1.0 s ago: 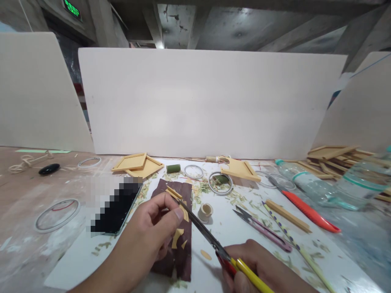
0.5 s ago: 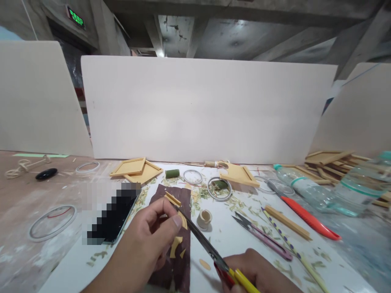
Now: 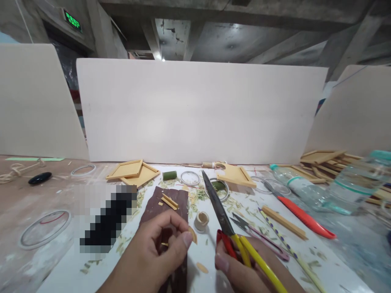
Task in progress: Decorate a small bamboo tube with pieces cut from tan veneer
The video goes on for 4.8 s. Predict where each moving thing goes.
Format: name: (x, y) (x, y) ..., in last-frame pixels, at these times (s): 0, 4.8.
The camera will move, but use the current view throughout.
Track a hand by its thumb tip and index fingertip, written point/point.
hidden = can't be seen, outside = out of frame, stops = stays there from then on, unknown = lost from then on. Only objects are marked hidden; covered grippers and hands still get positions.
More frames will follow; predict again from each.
small tan veneer piece: (192, 234) (204, 264)
left hand: (196, 229)/(187, 239) (205, 266)/(200, 286)
right hand: (210, 249)/(225, 272) (213, 266)/(228, 284)

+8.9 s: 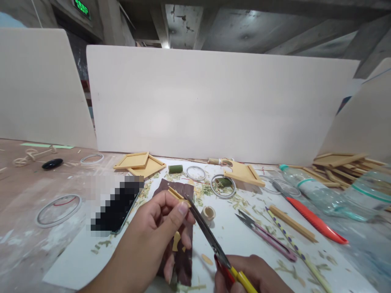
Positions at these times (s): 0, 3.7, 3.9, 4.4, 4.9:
small tan veneer piece: (185, 205) (197, 223) (199, 226) (199, 223) (204, 239)
left hand: (191, 200)/(190, 221) (201, 218)/(192, 226) (205, 223)/(194, 228) (202, 221)/(197, 226) (209, 234)/(198, 244)

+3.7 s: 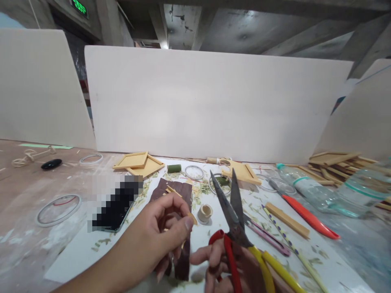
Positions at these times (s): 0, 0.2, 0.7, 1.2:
small tan veneer piece: (194, 220) (196, 223) (195, 220) (201, 235)
left hand: (197, 215)/(189, 223) (201, 220)/(191, 225) (198, 218)/(194, 223) (205, 230)/(194, 240)

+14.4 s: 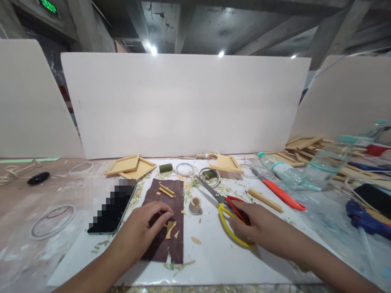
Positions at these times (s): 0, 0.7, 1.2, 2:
scissors with red and yellow handles: (222, 200) (217, 208) (234, 206) (234, 206)
small tan veneer piece: hidden hidden (178, 222) (186, 231)
left hand: (170, 211)/(175, 218) (174, 216)/(178, 220) (181, 218)/(176, 219) (179, 220)/(183, 223)
right hand: (230, 215)/(238, 225) (230, 211)/(225, 213) (197, 213)/(189, 194) (188, 226)/(192, 232)

